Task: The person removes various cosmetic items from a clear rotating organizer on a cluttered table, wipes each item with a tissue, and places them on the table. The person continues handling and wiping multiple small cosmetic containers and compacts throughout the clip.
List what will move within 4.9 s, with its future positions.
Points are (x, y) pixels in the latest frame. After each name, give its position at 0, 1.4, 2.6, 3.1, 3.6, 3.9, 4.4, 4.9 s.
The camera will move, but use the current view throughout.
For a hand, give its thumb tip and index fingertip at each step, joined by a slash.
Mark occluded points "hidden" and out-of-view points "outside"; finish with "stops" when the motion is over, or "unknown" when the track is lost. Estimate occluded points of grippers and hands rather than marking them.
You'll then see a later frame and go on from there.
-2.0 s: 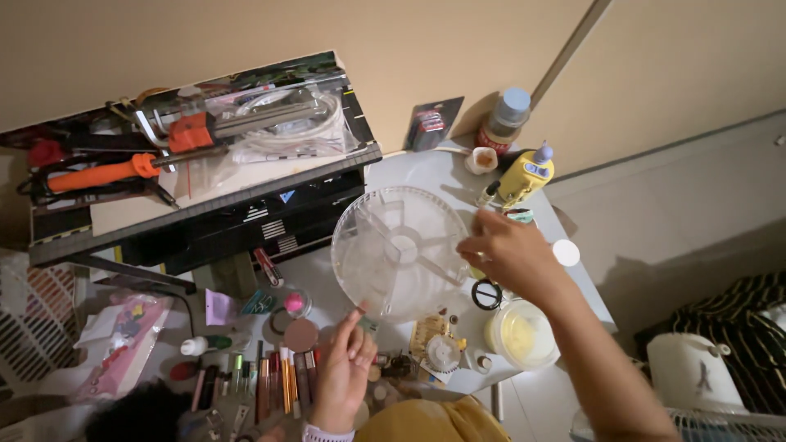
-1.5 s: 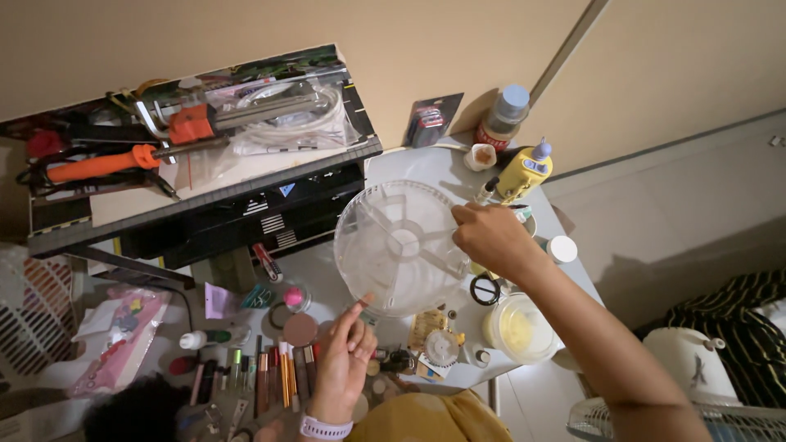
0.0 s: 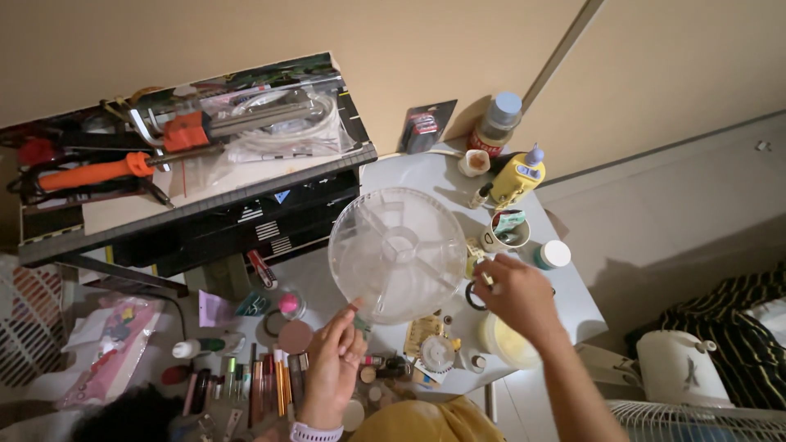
small crumpled white tissue: (484, 274) (471, 263) (475, 257) (445, 255) (412, 252) hidden hidden hidden
right hand: (477, 281)/(473, 280) (467, 285)/(449, 283) (473, 277)/(471, 274) (464, 315)/(463, 321) (416, 273)/(382, 264) (335, 274)/(326, 276) (356, 256)/(336, 268) (341, 255)/(354, 250)

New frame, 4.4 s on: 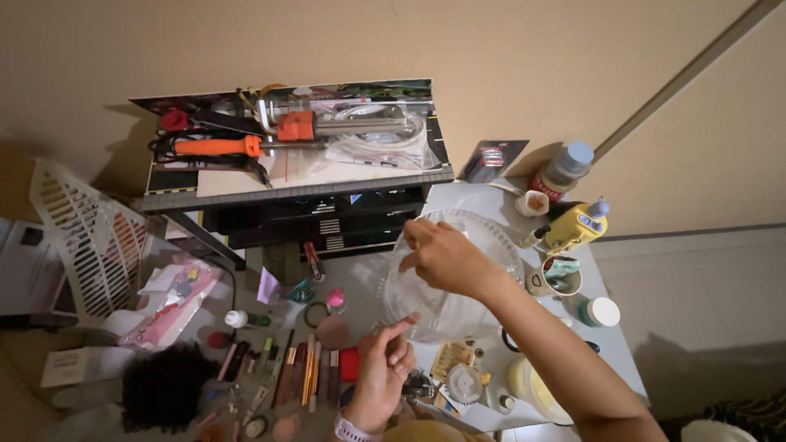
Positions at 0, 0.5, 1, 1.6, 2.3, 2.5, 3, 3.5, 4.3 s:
left hand: (401, 327)/(418, 317) (400, 324)/(418, 315) (401, 324)/(419, 315) (394, 358)/(422, 354) (377, 397)/(396, 403) (368, 390)/(395, 387) (366, 393)/(391, 370) (371, 402)/(405, 366) (347, 409)/(388, 372)
right hand: (420, 263)/(400, 270) (406, 259)/(419, 257) (413, 260)/(416, 259) (404, 405)/(402, 388) outside outside outside outside/(399, 418) (374, 439)/(369, 430)

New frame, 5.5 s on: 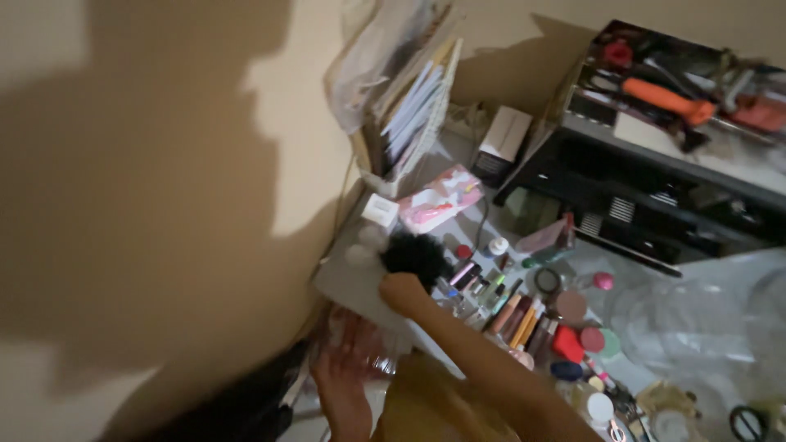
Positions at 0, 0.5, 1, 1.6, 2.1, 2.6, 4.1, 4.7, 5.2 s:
clear round rotating organizer: (700, 331) (700, 331) (700, 331) (713, 307) (719, 311) (726, 309) (731, 303) stops
small crumpled white tissue: hidden (502, 366) (776, 362) outside (780, 331) (762, 327) outside (759, 313) (762, 318)
left hand: (329, 344)/(340, 331) (476, 367)/(472, 360) (652, 329)/(639, 303) (701, 319)/(669, 289) (708, 317)/(670, 288) (711, 318)/(686, 293) (727, 337)/(696, 310) (732, 346)/(704, 317) (736, 344)/(704, 318)
right hand: (386, 292)/(387, 292) (511, 369)/(505, 356) (765, 378)/(766, 362) (758, 353)/(742, 331) (781, 363)/(748, 332) (768, 350)/(752, 327) outside (757, 331)/(738, 323) outside/(758, 326)

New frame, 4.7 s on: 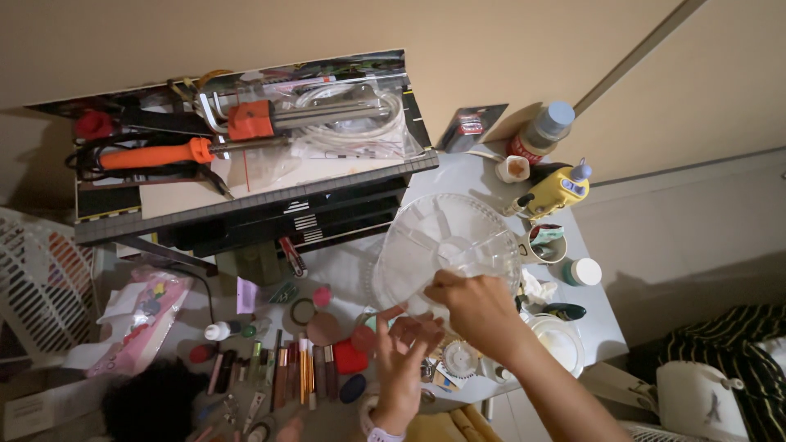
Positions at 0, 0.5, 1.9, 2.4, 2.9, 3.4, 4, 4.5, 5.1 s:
small crumpled white tissue: (440, 281) (440, 289) (443, 269) (456, 289) (447, 316) (455, 314) (455, 320) (443, 322) (445, 325)
left hand: (428, 332)/(408, 310) (430, 329)/(408, 312) (432, 328)/(408, 311) (425, 325)/(409, 312) (418, 321)/(410, 321) (420, 324)/(411, 322) (426, 326)/(419, 325) stops
right hand: (444, 300)/(431, 300) (465, 289)/(442, 296) (449, 301)/(445, 302) (465, 296)/(461, 296) (465, 336)/(445, 318) (486, 332)/(455, 319) (450, 334)/(452, 318) stops

